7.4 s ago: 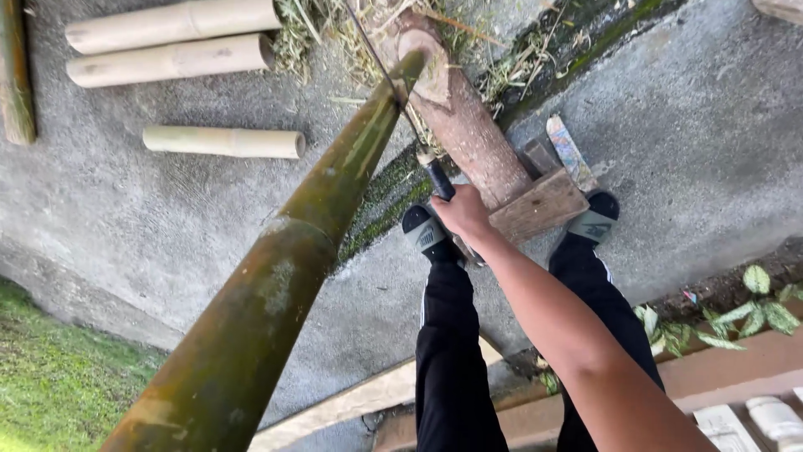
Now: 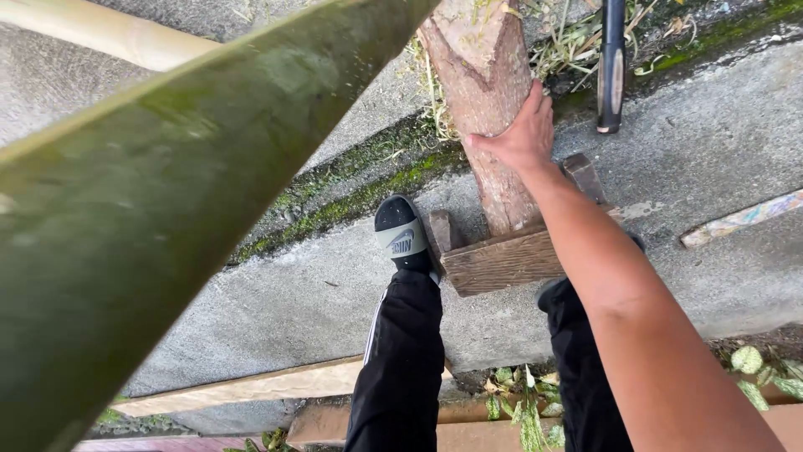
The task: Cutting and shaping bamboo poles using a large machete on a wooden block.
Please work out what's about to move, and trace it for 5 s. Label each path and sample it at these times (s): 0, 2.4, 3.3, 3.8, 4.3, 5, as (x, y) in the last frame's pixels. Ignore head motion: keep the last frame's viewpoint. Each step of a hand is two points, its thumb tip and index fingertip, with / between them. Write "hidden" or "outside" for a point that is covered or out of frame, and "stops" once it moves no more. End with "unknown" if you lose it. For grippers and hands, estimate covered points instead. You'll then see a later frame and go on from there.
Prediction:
black-handled machete: (611, 56) (735, 188) outside outside outside hidden
wooden log chopping block: (489, 107) (424, 79) stops
right hand: (472, 145)/(540, 82) (651, 302)/(644, 292) (652, 100)/(667, 102) outside outside unknown

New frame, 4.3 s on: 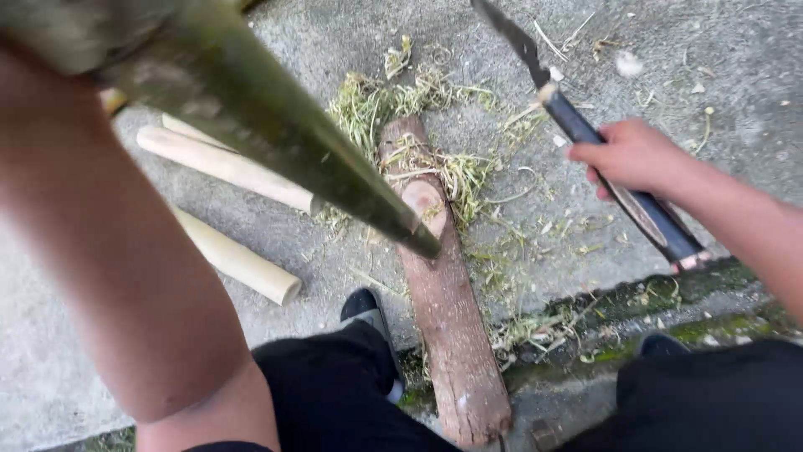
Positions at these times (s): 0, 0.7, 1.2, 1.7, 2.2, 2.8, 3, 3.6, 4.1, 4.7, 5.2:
long green bamboo pole: (245, 100) (186, 39) (132, 47) (163, 154) (189, 169) (189, 179) (178, 184) (176, 171) (185, 176) (188, 168) (179, 167)
black-handled machete: (571, 123) (570, 20) (488, 156) (424, 254) (394, 253) (391, 260) (405, 253) (406, 250) (389, 261) (397, 259) (406, 253)
left hand: outside (244, 32)/outside (189, 29)/outside (218, 155)/(156, 99) (174, 150)/(105, 107) (177, 161)/(106, 114) (172, 167)/(109, 120) (165, 161)/(98, 118) (172, 160)/(112, 113) (167, 156)/(112, 110) (172, 159)/(106, 101)
right hand: (569, 158)/(584, 169) (535, 86)/(551, 94) (466, 214)/(469, 208) (434, 269)/(430, 286) (407, 265)/(413, 299) (405, 271)/(415, 297) (410, 263)/(415, 304) (408, 264)/(416, 304) (402, 272)/(409, 301) (402, 273)/(411, 309) (408, 265)/(416, 311)

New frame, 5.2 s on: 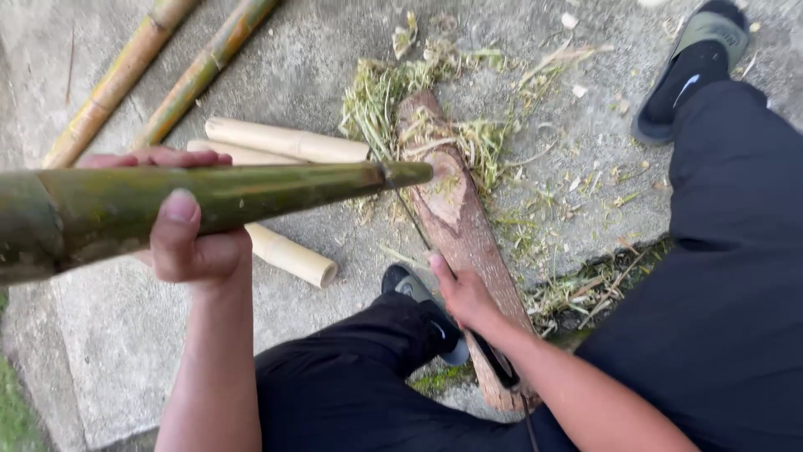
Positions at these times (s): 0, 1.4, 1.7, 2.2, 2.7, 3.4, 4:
long green bamboo pole: (188, 205) (194, 202) (194, 205) (201, 192) (219, 185) (205, 173) (201, 165)
black-handled machete: (432, 251) (420, 262) (430, 258) (434, 256) (421, 266) (432, 255) (430, 259)
left hand: (178, 199)/(121, 160) (180, 200)/(139, 161) (187, 206)/(150, 164) (179, 184)/(135, 147) (199, 153)/(158, 147) (167, 147)/(117, 151) (171, 147)/(116, 152)

